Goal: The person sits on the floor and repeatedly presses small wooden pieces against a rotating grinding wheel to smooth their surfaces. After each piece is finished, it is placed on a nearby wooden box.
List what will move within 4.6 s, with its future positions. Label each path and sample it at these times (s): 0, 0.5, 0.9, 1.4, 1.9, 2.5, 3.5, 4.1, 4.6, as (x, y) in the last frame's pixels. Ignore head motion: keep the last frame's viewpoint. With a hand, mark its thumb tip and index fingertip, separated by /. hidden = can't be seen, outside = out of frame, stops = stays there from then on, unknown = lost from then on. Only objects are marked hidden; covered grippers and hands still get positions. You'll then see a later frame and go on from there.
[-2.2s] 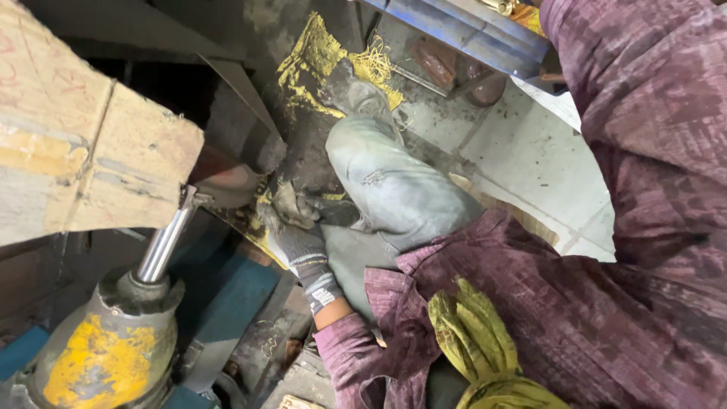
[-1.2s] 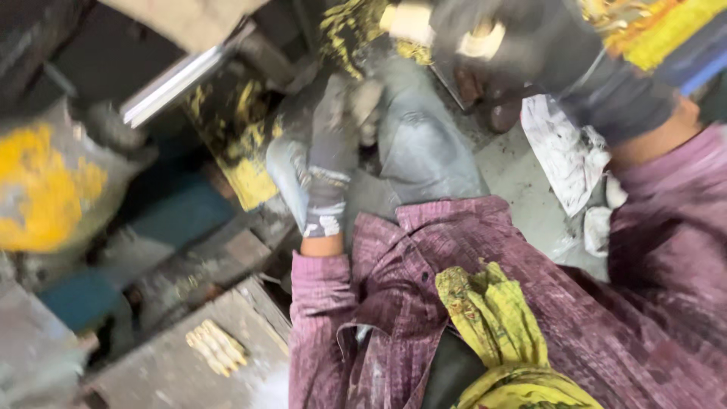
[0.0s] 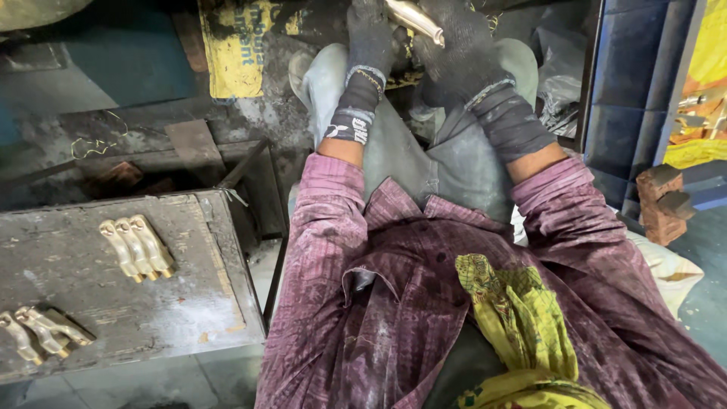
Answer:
brass handle piece: (416, 19) (420, 24) (413, 15) (418, 22) (415, 25) (393, 13) (365, 17) (358, 22) (363, 12)
left hand: (401, 18)/outside (395, 25)/(399, 20) (393, 12)/outside (390, 30)/outside (390, 41)/outside (379, 10)/outside (356, 40)/(326, 15) (353, 39)/(312, 15) (323, 21)/(330, 25)
right hand: (417, 44)/(422, 9) (413, 41)/(421, 9) (407, 30)/(421, 4) (410, 35)/(423, 14) (414, 46)/(428, 18) (399, 35)/(408, 10) (392, 20)/(387, 16) (391, 25)/(381, 3) (391, 18)/outside

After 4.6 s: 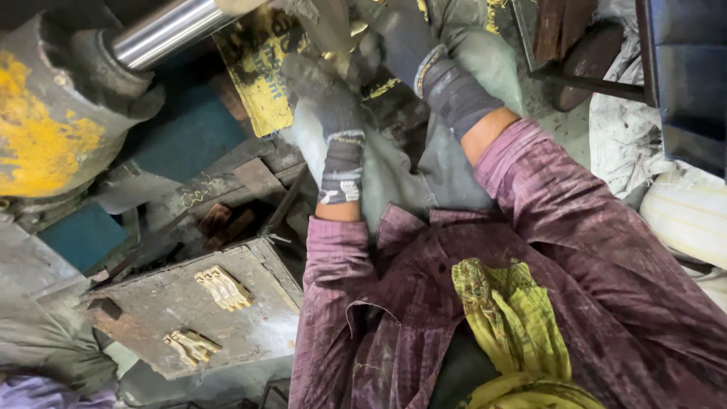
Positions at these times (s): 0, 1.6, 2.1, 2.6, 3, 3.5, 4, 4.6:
brass handle piece: (346, 40) (404, 14) (384, 45) (384, 21) (394, 22) (391, 25) (389, 20) (378, 17)
left hand: (311, 66)/(324, 60) (396, 29)/(383, 9) (342, 42)/(342, 33) (353, 30)/(342, 12) (372, 38)/(360, 19) (375, 41)/(372, 33) (377, 36)/(371, 22) (356, 15)/(354, 13)
right hand: (374, 35)/(355, 13) (405, 35)/(411, 11) (393, 81)/(393, 48) (399, 47)/(396, 22) (396, 45)/(393, 23) (387, 42)/(392, 15) (386, 39)/(393, 23) (409, 16)/(416, 8)

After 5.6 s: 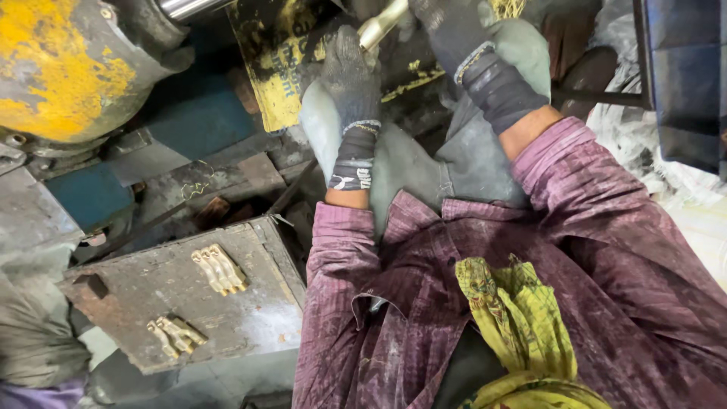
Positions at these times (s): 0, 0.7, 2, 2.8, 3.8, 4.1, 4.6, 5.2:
brass handle piece: (384, 23) (366, 32) (375, 28) hidden (372, 43) (396, 61) (410, 15) (397, 1)
brown polishing compound bar: hidden hidden hidden (378, 17) (706, 155) outside stops
left hand: (367, 54)/(347, 34) (354, 51)/(344, 49) (340, 43)/(331, 34) (344, 16)/(351, 6) (328, 60)/(323, 38) (350, 64)/(362, 48) (365, 24)/(347, 9) (394, 13)/outside
right hand: (421, 15)/(409, 7) (389, 17)/(393, 26) outside (358, 35)/(383, 26) (718, 173)/outside (687, 122)/(721, 124) (427, 35)/(420, 16) (414, 12)/outside

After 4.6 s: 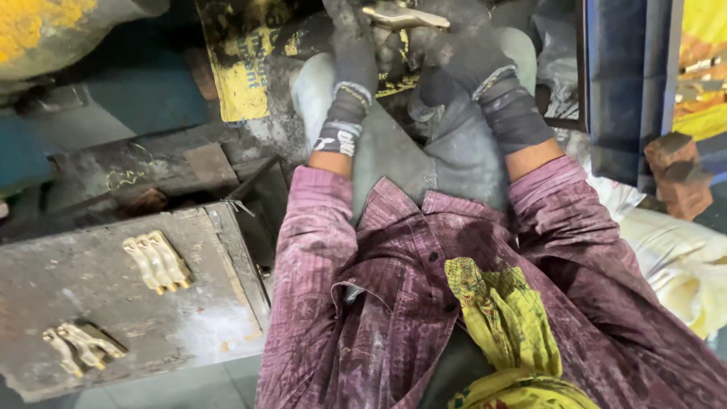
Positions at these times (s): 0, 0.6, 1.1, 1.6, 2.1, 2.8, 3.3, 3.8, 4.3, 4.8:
brass handle piece: (406, 17) (394, 4) (392, 8) (370, 9) (321, 23) (317, 16) (319, 17) (344, 8) (408, 30) (399, 44)
left hand: (364, 18)/(346, 4) (387, 16)/outside (380, 16)/outside (340, 7)/outside (293, 49)/(281, 13) (304, 35)/outside (314, 30)/outside (322, 29)/outside (358, 56)/(351, 33) (344, 11)/(339, 3)
right hand: (421, 34)/(416, 17) (411, 13)/(405, 2) (387, 16)/(385, 13) (374, 32)/(373, 22) (328, 35)/(329, 18) (326, 32)/(338, 38) (331, 28)/(335, 28) (343, 22)/(350, 2) (397, 45)/(396, 19) (407, 77)/(407, 29)

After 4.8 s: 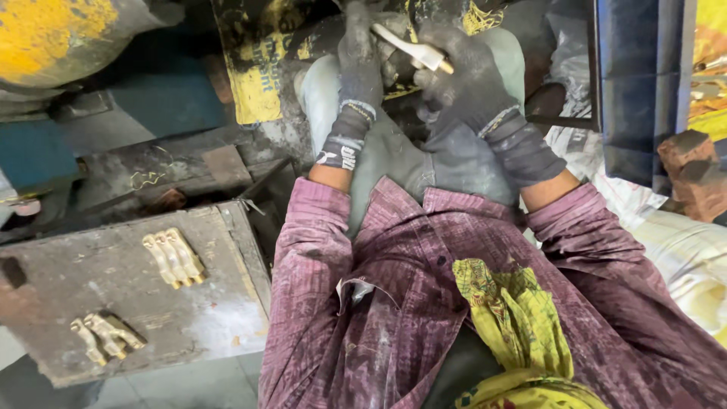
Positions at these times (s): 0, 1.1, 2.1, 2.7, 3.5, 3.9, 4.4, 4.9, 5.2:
brass handle piece: (415, 50) (419, 19) (397, 21) (377, 34) (340, 26) (343, 27) (353, 27) (336, 28) (345, 26)
left hand: (364, 22)/(359, 14) (399, 45)/(377, 11) (355, 22)/(360, 22) (328, 24)/(347, 21) (333, 43)/(313, 12) (344, 29)/(326, 8) (342, 34)/(326, 8) (322, 39)/(306, 13) (334, 36)/(315, 4)
right hand: (421, 80)/(422, 38) (432, 36)/(436, 4) (396, 29)/(407, 10) (383, 44)/(391, 17) (343, 40)/(354, 35) (339, 39)/(351, 39) (359, 28)/(363, 18) (343, 35)/(349, 26) (346, 28)/(354, 12)

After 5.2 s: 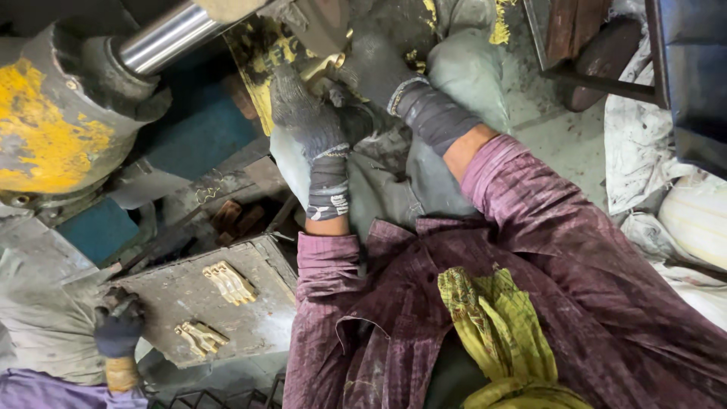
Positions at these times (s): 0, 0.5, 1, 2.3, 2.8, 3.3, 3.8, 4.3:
brass handle piece: (326, 64) (347, 35) (377, 92) (383, 62) (354, 71) (366, 125) (359, 127) (364, 105)
left hand: (314, 82)/(287, 59) (325, 54)/(310, 42) (342, 64)/(347, 43) (361, 39)/(371, 36) (307, 45)/(341, 49) (337, 127)/(308, 105) (347, 139)/(330, 123) (333, 70)/(347, 57)
right hand: (329, 62)/(335, 41) (347, 53)/(360, 20) (370, 132)/(366, 96) (343, 79)/(358, 61) (349, 94)/(359, 68) (372, 181)/(351, 137) (372, 165)/(361, 145) (363, 152)/(355, 115)

